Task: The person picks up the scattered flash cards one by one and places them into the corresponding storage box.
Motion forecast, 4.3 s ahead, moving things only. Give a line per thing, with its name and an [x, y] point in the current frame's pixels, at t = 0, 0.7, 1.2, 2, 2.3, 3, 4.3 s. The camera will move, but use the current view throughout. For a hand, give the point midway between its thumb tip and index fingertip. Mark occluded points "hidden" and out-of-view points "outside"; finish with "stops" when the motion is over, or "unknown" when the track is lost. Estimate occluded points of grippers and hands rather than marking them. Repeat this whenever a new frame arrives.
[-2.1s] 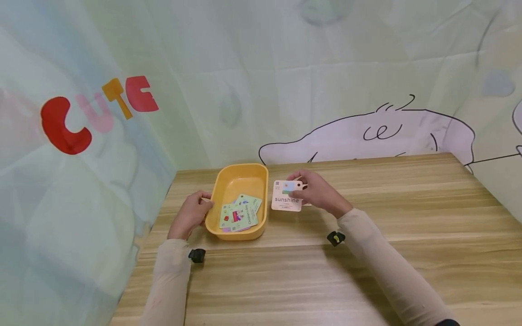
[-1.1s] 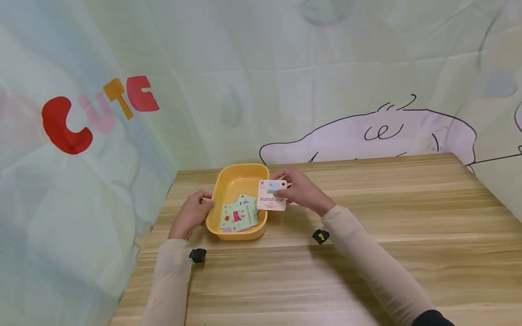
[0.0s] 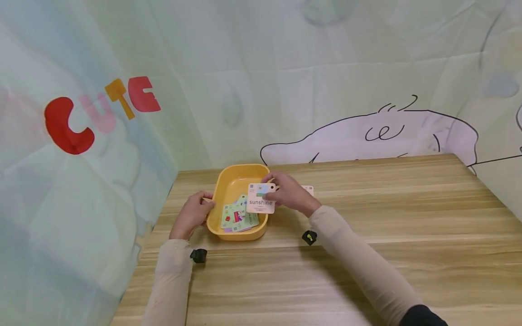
pink "sunshine" flash card: [261, 198] [253, 200] [251, 201] [249, 202] [249, 203] [249, 202] [246, 213]
right hand: [253, 191] [246, 193] [243, 193] stops

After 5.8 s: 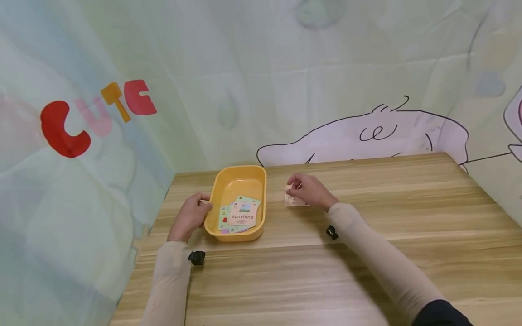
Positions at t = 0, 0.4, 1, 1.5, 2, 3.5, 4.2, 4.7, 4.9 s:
pink "dewdrop" flash card: [297, 196] [297, 196] [297, 196] [297, 196] [297, 196] [303, 192] [309, 191] [311, 188] [311, 187]
right hand: [278, 189] [285, 185] [287, 189] [288, 193] [288, 192] [293, 186] [297, 184] [301, 180] [301, 180]

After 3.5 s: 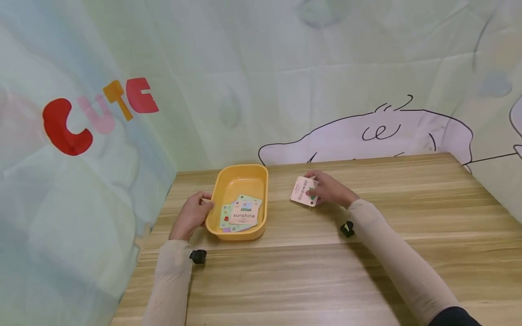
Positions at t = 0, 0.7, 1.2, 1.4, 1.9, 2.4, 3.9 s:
pink "dewdrop" flash card: [305, 191] [310, 190] [313, 187] [313, 186] [313, 186] [310, 186] [284, 190]
right hand: [294, 185] [299, 183] [303, 180] [303, 179] [303, 179] [298, 178] [273, 183]

